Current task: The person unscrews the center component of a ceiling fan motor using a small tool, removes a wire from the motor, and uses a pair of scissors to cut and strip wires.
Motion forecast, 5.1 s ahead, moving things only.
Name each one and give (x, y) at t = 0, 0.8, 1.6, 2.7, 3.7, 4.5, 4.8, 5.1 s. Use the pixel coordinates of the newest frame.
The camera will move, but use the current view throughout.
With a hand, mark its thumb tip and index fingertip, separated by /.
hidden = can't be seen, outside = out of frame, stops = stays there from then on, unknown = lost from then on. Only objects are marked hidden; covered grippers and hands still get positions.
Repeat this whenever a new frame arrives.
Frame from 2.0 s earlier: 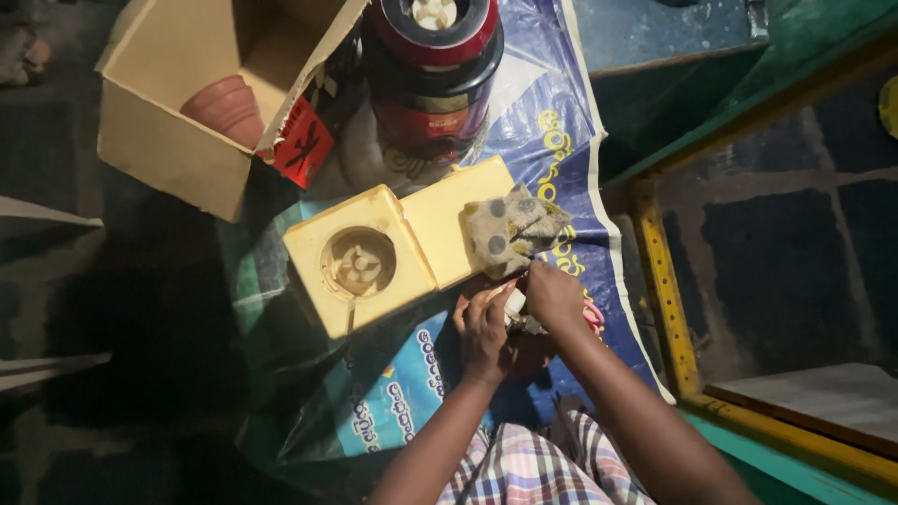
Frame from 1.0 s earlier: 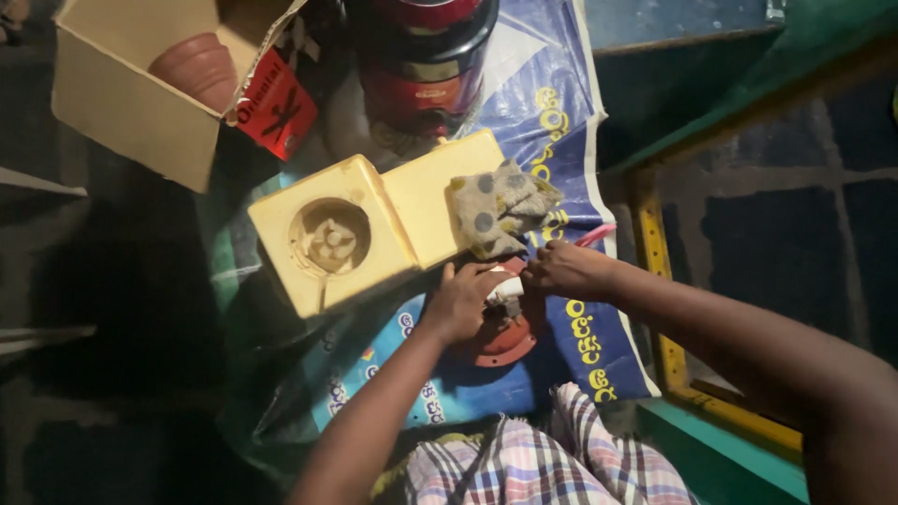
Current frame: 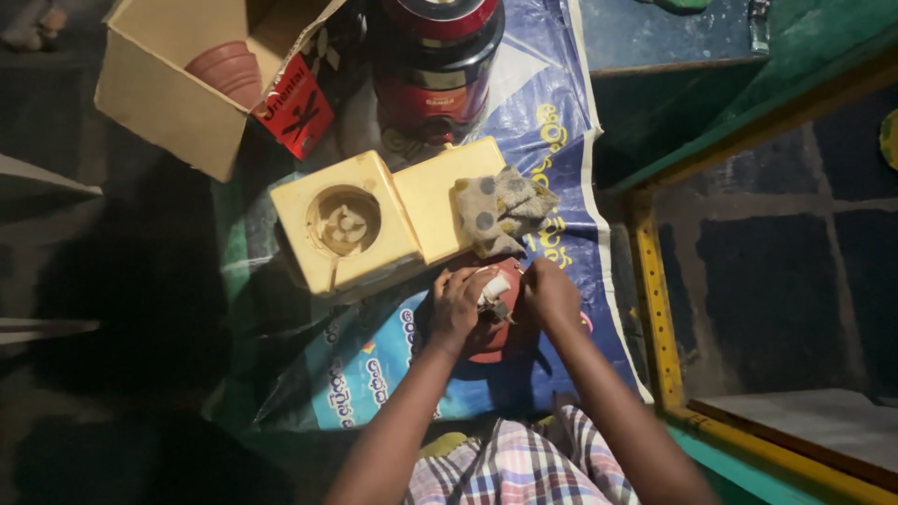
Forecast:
red-brown round ceiling fan motor: (491, 309) (494, 310) (495, 320) (486, 305) (485, 308) (480, 297) (479, 292) (465, 295)
pink-handled scissors: (572, 309) hidden (579, 249) (566, 349) (566, 349) (566, 349) (540, 341) (496, 373)
left hand: (498, 308)/(492, 272) (486, 291)/(495, 270) (497, 303)/(506, 272) (496, 307)/(499, 265) (499, 309)/(500, 268) (469, 303)/(502, 272) (462, 309)/(462, 280) (467, 405)/(492, 384)
right hand: (526, 278)/(531, 277) (517, 273)/(527, 267) (536, 283)/(520, 266) (538, 295)/(545, 291) (535, 283)/(537, 278) (565, 327)/(571, 316) (550, 333)/(556, 324) (510, 359)/(512, 352)

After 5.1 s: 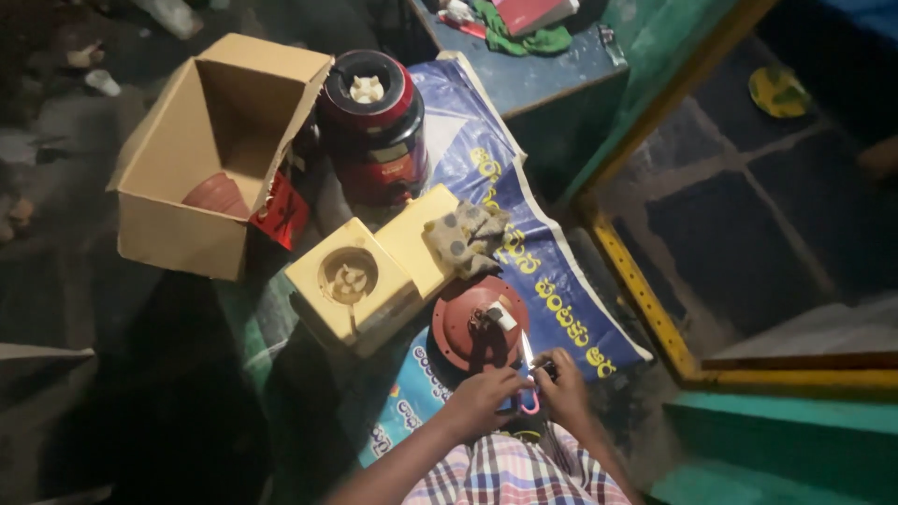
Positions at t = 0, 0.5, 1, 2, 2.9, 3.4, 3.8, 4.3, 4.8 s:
pink-handled scissors: (529, 382) (527, 382) (542, 370) (560, 366) (566, 361) (574, 370) (583, 368) (565, 373) (558, 373)
left hand: (514, 414)/(529, 387) (514, 394)/(520, 380) (533, 387)/(537, 373) (548, 377)/(553, 369) (523, 343)/(540, 341) (544, 339)/(546, 348) (523, 335)/(522, 327) (561, 391)/(551, 376) (581, 397)/(563, 387)
right hand: (538, 370)/(538, 364) (530, 410)/(527, 383) (560, 384)/(554, 372) (575, 374)/(569, 366) (601, 388)/(593, 381) (608, 402)/(603, 389) (614, 391)/(609, 387) (594, 384)/(584, 378) (574, 384)/(566, 371)

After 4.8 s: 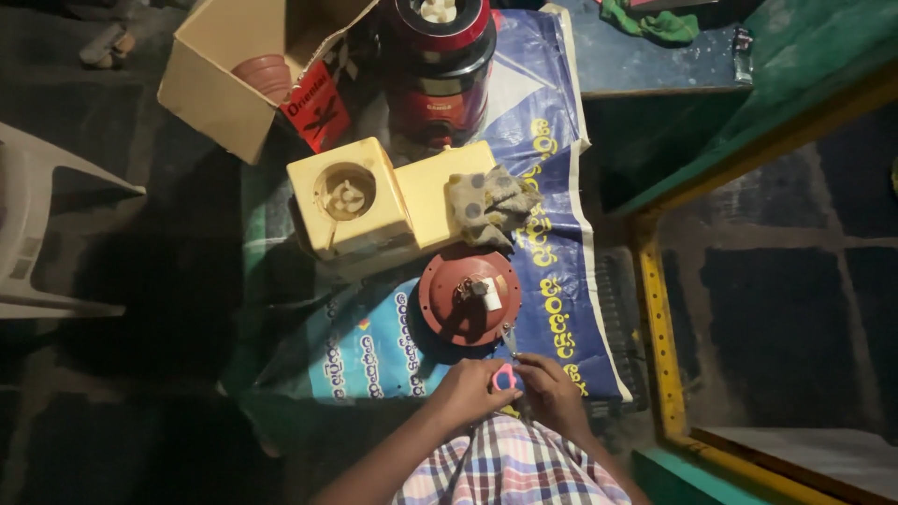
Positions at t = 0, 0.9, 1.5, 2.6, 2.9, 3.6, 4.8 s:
pink-handled scissors: (508, 365) (522, 357) (524, 343) (517, 356) (510, 358) (500, 384) (482, 388)
left hand: (517, 395)/(506, 380) (481, 293)/(472, 268) (484, 302)/(475, 287) (488, 318)/(486, 299) (488, 320)/(492, 306) (448, 330)/(467, 277) (448, 330)/(476, 287)
right hand: (523, 383)/(519, 367) (529, 381)/(519, 359) (533, 361)/(520, 343) (515, 361)/(517, 354) (517, 379)/(510, 364) (489, 387)/(497, 373) (474, 385)/(484, 379)

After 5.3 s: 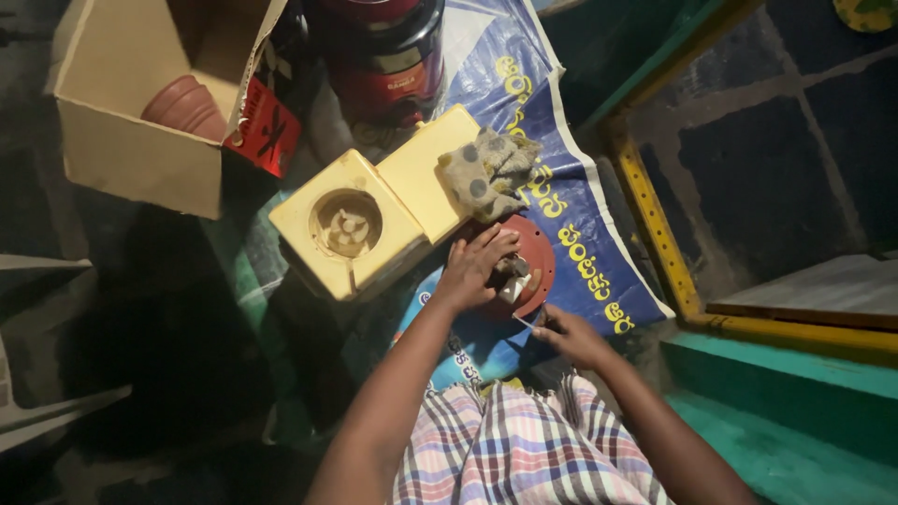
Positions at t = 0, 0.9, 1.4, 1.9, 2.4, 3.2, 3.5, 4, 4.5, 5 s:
pink-handled scissors: (544, 335) (550, 321) (548, 321) (549, 314) (549, 322) (552, 316) (582, 308) (578, 295) (577, 292) (555, 321)
left hand: (492, 293)/(516, 247) (497, 284)/(518, 246) (492, 275)/(516, 246) (501, 273)/(517, 247) (491, 272)/(516, 238) (484, 271)/(513, 241) (489, 268)/(515, 241) (502, 271)/(517, 245) (503, 270)/(516, 243) (491, 265)/(514, 236)
right hand: (535, 332)/(539, 327) (540, 323)/(544, 314) (535, 323)/(547, 321) (545, 320)/(540, 310) (540, 322)/(548, 312) (536, 315)/(537, 296) (539, 313)/(539, 301) (552, 313)/(529, 303) (546, 311)/(535, 300) (540, 312)/(542, 300)

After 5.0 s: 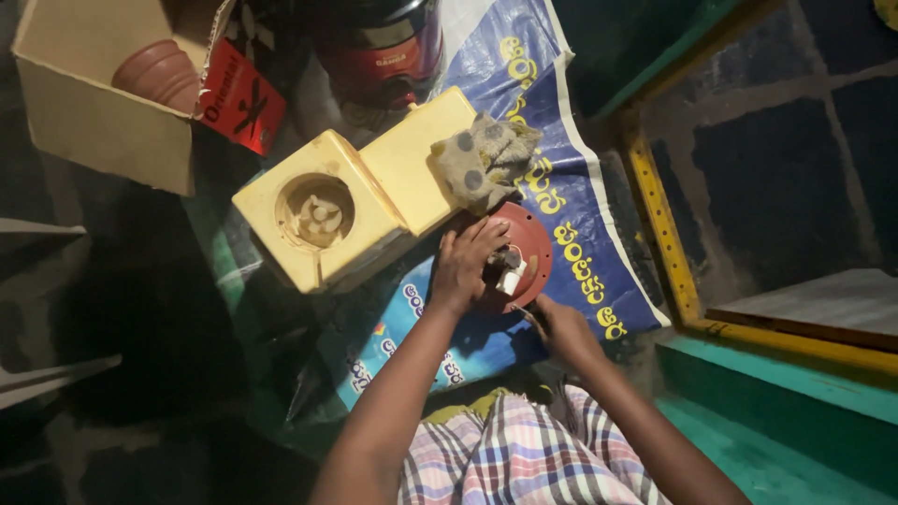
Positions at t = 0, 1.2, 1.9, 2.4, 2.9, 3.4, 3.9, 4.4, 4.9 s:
pink-handled scissors: (544, 328) (544, 324) (541, 324) (544, 319) (565, 329) (559, 334) (559, 328) (564, 336) (572, 334)
right hand: (529, 317)/(532, 306) (535, 320)/(538, 325) (529, 319)/(541, 313) (532, 317)/(545, 311) (531, 324)/(534, 316) (528, 324)/(540, 315) (533, 322)/(534, 309) stops

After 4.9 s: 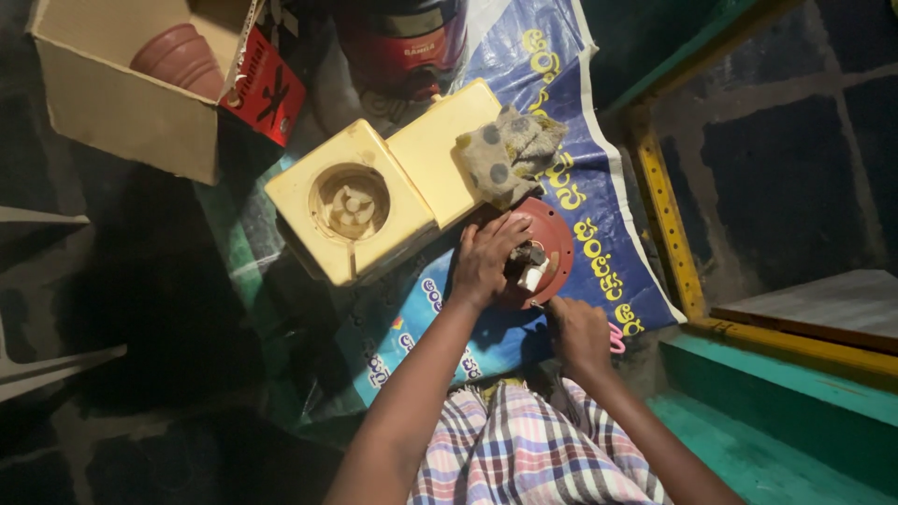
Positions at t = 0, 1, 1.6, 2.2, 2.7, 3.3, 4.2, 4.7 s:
pink-handled scissors: (592, 330) (591, 325) (593, 314) (605, 325) (591, 316) (575, 316) (584, 318) (594, 301)
right hand: (552, 315)/(551, 310) (551, 314)/(543, 306) (555, 321)/(532, 304) (558, 320)/(556, 310) (551, 310)/(548, 303) (542, 306)/(546, 298) (536, 300)/(545, 292) (548, 304)/(535, 293)

